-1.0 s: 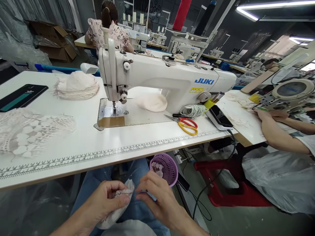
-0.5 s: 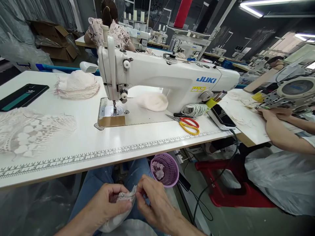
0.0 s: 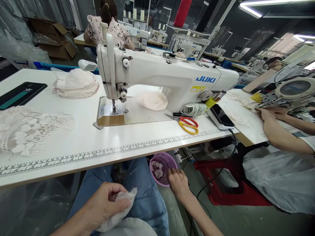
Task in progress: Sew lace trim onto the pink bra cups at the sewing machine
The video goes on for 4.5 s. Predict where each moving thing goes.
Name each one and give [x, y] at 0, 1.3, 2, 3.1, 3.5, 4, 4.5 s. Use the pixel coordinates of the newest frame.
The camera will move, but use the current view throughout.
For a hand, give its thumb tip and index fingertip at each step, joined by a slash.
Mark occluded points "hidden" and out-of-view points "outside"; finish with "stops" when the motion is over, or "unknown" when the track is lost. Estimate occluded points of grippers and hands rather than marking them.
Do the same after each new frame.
pale pink lace bra cup: [120, 208] [123, 213] [125, 210] [124, 212] [122, 212] [121, 213] [113, 214]
left hand: [134, 199]/[127, 204] [138, 207]/[132, 213] [134, 216]/[131, 208] [129, 215]/[119, 222] [126, 216]/[116, 223] [124, 222]/[115, 225] outside/[110, 228]
right hand: [165, 170]/[163, 176] [145, 202]/[145, 208] [128, 211]/[137, 215] [132, 214]/[134, 215] [124, 215]/[131, 214] [125, 209]/[130, 212] [123, 208]/[129, 211]

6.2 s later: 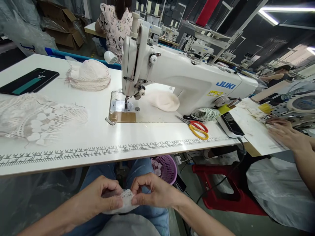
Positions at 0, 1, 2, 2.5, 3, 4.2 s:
pale pink lace bra cup: [123, 202] [116, 120] [122, 115] [121, 116] [124, 114] [120, 125]
left hand: [126, 200]/[117, 207] [119, 114]/[117, 113] unknown
right hand: [129, 205]/[132, 201] [133, 114]/[126, 114] [132, 113]/[127, 109] [132, 113]/[127, 108] [131, 114]/[127, 108] [128, 126]/[131, 132]

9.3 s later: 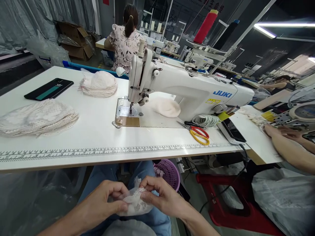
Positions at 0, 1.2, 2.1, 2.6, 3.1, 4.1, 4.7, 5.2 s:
pale pink lace bra cup: [134, 201] [123, 220] [125, 222] [122, 223] [121, 223] [119, 225] [121, 225] [124, 223]
left hand: [128, 207]/[128, 206] [118, 212]/[102, 226] [124, 229]/[118, 230] [121, 221]/[110, 227] [121, 225]/[110, 228] [114, 228]/[102, 232] [126, 222]/[117, 231] [129, 222]/[119, 229]
right hand: [140, 195]/[141, 196] [130, 215]/[135, 212] [129, 224]/[130, 214] [124, 229]/[126, 214] [124, 221]/[127, 217] [123, 223]/[124, 220] [125, 221]/[126, 218] [129, 224]/[130, 219]

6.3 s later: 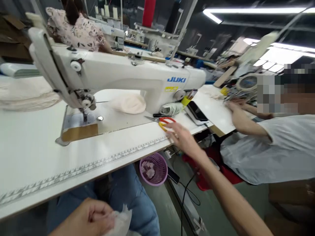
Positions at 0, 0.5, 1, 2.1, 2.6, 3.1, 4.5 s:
pale pink lace bra cup: [120, 222] outside outside outside outside outside outside
red and yellow handled scissors: [163, 122] [161, 141] [142, 235] outside [143, 234] outside [154, 139]
left hand: [117, 220]/[113, 230] [110, 233]/outside outside outside outside outside outside
right hand: [168, 132]/[165, 130] [164, 143]/[164, 136] outside/[140, 229] outside outside/[141, 230] outside/[142, 235] [152, 140]/[155, 137]

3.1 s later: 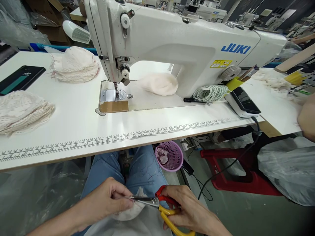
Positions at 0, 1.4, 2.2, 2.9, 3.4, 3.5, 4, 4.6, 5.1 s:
pale pink lace bra cup: [130, 208] [118, 211] [118, 212] [115, 210] [111, 210] [109, 213] [110, 210] [108, 212] [114, 205]
red and yellow handled scissors: [164, 207] [185, 123] [183, 120] stops
left hand: [139, 205]/[137, 211] [126, 205]/[127, 208] [117, 216]/[115, 215] [106, 220]/[111, 221] [111, 210]/[107, 219] [111, 213]/[107, 220] [104, 219]/[104, 227] [103, 207]/[106, 222] [113, 207]/[106, 214]
right hand: [159, 229]/[163, 204] [184, 123]/[185, 121] [119, 218]/[127, 204] [121, 204]/[127, 200] [116, 203]/[123, 201] [113, 209]/[120, 201] [113, 206]/[120, 200] [120, 201]/[126, 194] [114, 201]/[121, 199]

